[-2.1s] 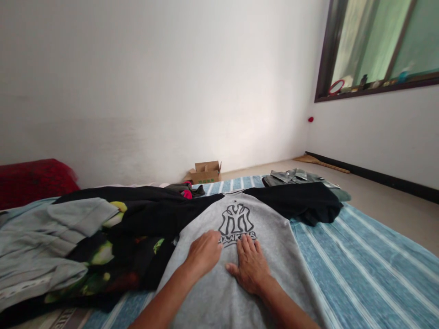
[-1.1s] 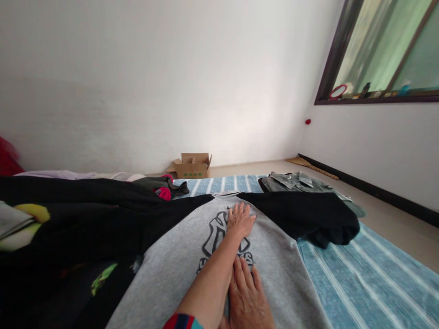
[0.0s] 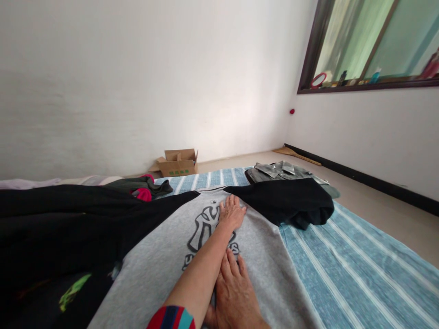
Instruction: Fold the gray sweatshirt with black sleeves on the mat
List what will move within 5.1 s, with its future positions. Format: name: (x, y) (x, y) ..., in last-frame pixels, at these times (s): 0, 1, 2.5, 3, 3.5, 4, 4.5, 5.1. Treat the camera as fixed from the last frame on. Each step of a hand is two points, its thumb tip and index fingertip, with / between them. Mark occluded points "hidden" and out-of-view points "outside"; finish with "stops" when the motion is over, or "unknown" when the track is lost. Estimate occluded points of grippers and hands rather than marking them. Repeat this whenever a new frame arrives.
gray sweatshirt with black sleeves: (206, 265) (211, 265) (214, 266) (216, 268) stops
right hand: (195, 301)/(208, 256) (276, 217)/(279, 227) (275, 221)/(277, 224) (273, 224)/(282, 234) (273, 224)/(279, 233) (273, 224)/(280, 234) (274, 224)/(280, 234) (275, 222)/(279, 228)

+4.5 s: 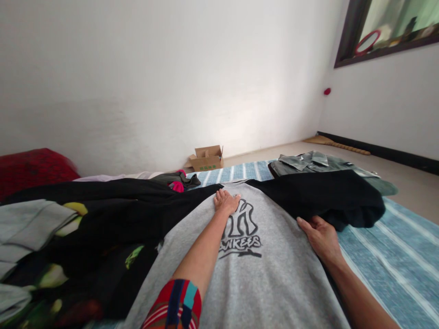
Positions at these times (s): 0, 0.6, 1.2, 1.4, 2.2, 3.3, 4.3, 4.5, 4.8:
gray sweatshirt with black sleeves: (239, 256) (238, 255) (237, 261) (239, 262) (241, 266) (235, 277) (240, 275) (242, 274) (240, 270)
left hand: (238, 194)/(225, 191) (257, 201)/(247, 194) (281, 226)/(268, 210) (295, 242)/(279, 221) (331, 301)/(300, 254) outside/(271, 295) outside outside outside
right hand: (298, 218)/(306, 229) (299, 216)/(305, 223) (302, 216)/(311, 225) (302, 216)/(312, 225) (304, 221)/(314, 231) (288, 288)/(286, 262) (273, 308)/(285, 270) (272, 309)/(285, 270) (265, 316)/(285, 269)

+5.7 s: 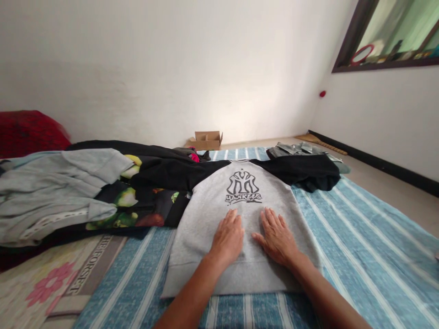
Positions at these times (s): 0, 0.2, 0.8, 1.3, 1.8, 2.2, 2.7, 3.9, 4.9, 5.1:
right hand: (252, 234)/(261, 215) (251, 236)/(260, 216) (252, 237)/(261, 216) (302, 213)/(303, 222) (298, 215)/(299, 221) (296, 216)/(299, 216) (303, 219)/(301, 224) (308, 218)/(309, 227) (310, 234)/(317, 235) (298, 225)/(303, 220)

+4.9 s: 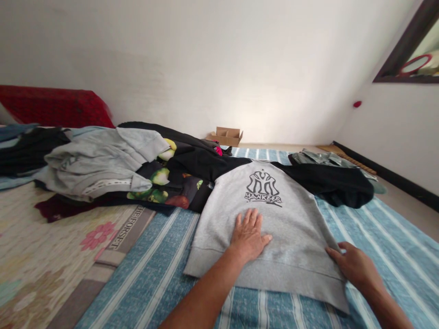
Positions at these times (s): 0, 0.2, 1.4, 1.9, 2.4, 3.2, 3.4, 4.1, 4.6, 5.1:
left hand: (271, 235)/(262, 216) (272, 237)/(262, 218) (208, 211)/(212, 212) (212, 210)/(213, 210) (214, 206)/(217, 209) unknown
right hand: (330, 246)/(336, 248) (319, 234)/(324, 230) unknown

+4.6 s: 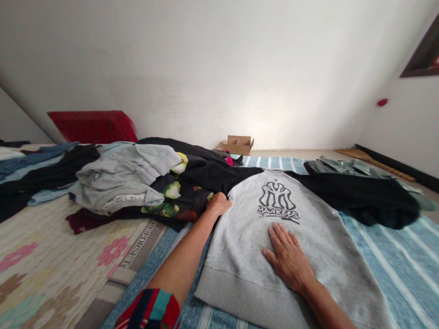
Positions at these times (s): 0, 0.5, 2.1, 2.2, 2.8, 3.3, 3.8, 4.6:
left hand: (231, 203)/(227, 207) (232, 202)/(232, 197) (226, 201)/(222, 197) (227, 200)/(222, 197) (220, 208)/(219, 208) unknown

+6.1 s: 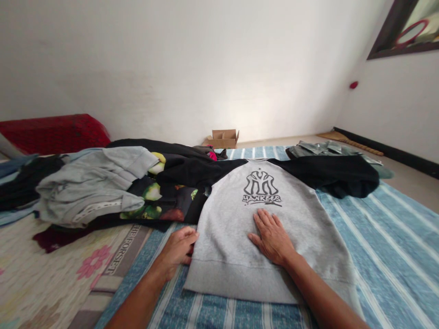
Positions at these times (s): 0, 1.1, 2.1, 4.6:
left hand: (203, 233)/(198, 239) (207, 240)/(201, 244) (208, 246)/(205, 254) (190, 242)/(188, 233)

